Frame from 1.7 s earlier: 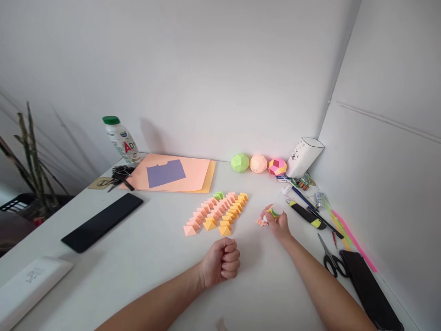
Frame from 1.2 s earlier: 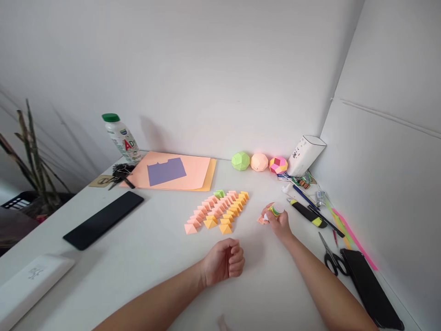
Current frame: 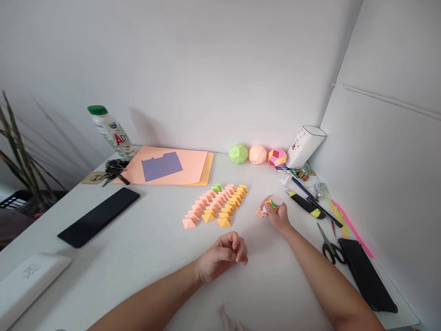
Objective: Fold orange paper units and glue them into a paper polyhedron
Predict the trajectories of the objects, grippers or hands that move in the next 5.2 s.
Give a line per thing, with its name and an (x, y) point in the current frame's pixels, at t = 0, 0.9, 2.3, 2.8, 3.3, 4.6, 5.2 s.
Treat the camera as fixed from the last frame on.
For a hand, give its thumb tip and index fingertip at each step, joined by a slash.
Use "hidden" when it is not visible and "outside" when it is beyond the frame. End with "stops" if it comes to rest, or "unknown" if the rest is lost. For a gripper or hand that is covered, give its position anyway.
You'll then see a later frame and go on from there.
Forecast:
small glue bottle with yellow-green label: (270, 207) (270, 206) hidden (271, 202) (279, 200) stops
left hand: (237, 260)/(232, 251) (251, 280)/(251, 283) (245, 279)/(251, 282) (247, 280)/(252, 283) (249, 283)/(251, 284) stops

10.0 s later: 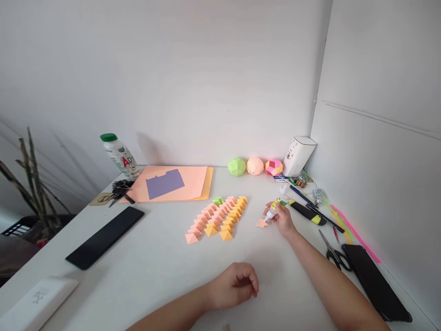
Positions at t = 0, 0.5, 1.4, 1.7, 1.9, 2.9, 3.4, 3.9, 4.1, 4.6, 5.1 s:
small glue bottle with yellow-green label: (275, 209) (275, 209) (275, 209) (275, 209) (275, 209) (280, 208) (246, 231) (238, 229) (240, 226) (256, 217) (259, 211)
folded orange paper unit: (226, 235) (226, 235) (226, 235) (226, 235) (226, 235) (226, 235) (226, 235) (226, 235) (226, 235) (228, 225) (235, 238)
left hand: (251, 294)/(256, 296) (250, 294)/(256, 296) (253, 295)/(256, 297) (251, 295)/(256, 297) (251, 295)/(256, 297) (257, 297)/(257, 297) (254, 296)/(258, 300) (256, 314)/(261, 315) (244, 316)/(243, 310) (225, 239)/(232, 233) (240, 234)/(233, 243)
right hand: (277, 201)/(267, 206) (277, 202)/(268, 207) (277, 201)/(267, 207) (277, 202)/(267, 207) (277, 201)/(267, 207) (287, 198)/(272, 203) (244, 220)/(235, 235) (233, 221)/(228, 235) (236, 220)/(231, 233) (259, 204)/(247, 216) (265, 200)/(250, 212)

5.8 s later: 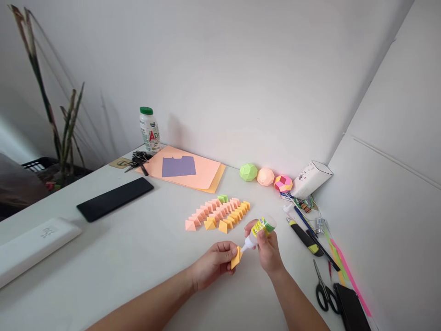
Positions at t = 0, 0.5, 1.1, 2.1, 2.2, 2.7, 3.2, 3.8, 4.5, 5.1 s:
small glue bottle with yellow-green label: (257, 233) (255, 233) (256, 233) (256, 231) (256, 229) (256, 225) (254, 226) stops
folded orange paper unit: (236, 258) (234, 258) (233, 257) (234, 257) (233, 256) (233, 253) stops
left hand: (239, 249)/(234, 260) (239, 248)/(233, 259) (239, 247)/(233, 258) (238, 246)/(232, 258) (237, 246)/(233, 257) (236, 243)/(231, 254) stops
right hand: (259, 229)/(246, 233) (258, 232)/(246, 234) (256, 236)/(244, 234) (259, 228)/(246, 228) (258, 226)/(247, 224) (262, 220)/(255, 214) (260, 219)/(252, 216) (261, 217)/(253, 216) (256, 219)/(249, 221) (257, 217)/(251, 214)

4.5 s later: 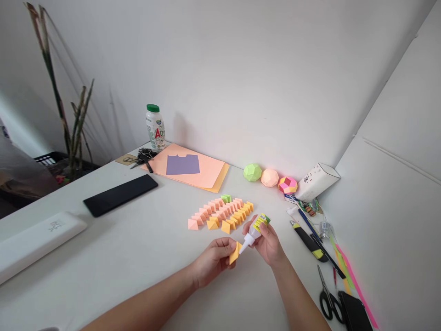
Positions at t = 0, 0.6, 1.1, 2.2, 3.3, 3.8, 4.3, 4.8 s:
folded orange paper unit: (234, 253) (235, 253) (235, 244) (230, 241) (232, 243) stops
left hand: (238, 243)/(232, 254) (238, 243)/(232, 254) (235, 237)/(230, 248) (231, 231)/(225, 243) (233, 236)/(229, 247) stops
right hand: (260, 221)/(253, 223) (262, 219)/(256, 216) (265, 219)/(260, 217) (258, 237)/(259, 226) (262, 231)/(263, 224) stops

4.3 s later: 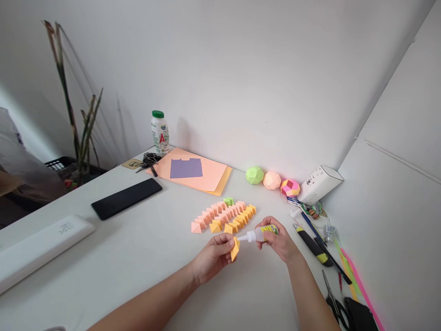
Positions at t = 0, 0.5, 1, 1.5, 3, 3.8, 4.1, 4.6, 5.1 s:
small glue bottle with yellow-green label: (262, 234) (262, 235) (252, 228) (243, 227) (246, 227) (269, 226) (267, 229) (267, 231) (266, 233)
folded orange paper unit: (235, 249) (234, 250) (216, 225) (220, 234) (224, 234) (227, 239) (229, 243) (231, 246) (231, 248)
folded orange paper unit: (229, 228) (229, 228) (229, 228) (229, 228) (233, 228) (237, 232) (241, 238) (245, 242) (246, 244)
left hand: (237, 240)/(231, 250) (237, 240)/(231, 250) (216, 216)/(215, 224) (221, 225)/(222, 232) (225, 226)/(227, 233) (229, 229)/(230, 238) (231, 234)/(230, 243) (233, 237)/(231, 245) (234, 238)/(231, 247)
right hand: (263, 232)/(265, 228) (262, 234)/(263, 229) (255, 237)/(251, 223) (248, 227)/(244, 223) (252, 228)/(250, 225) (265, 229)/(267, 219) (265, 226)/(266, 224) (263, 229)/(266, 227) (260, 235)/(264, 230)

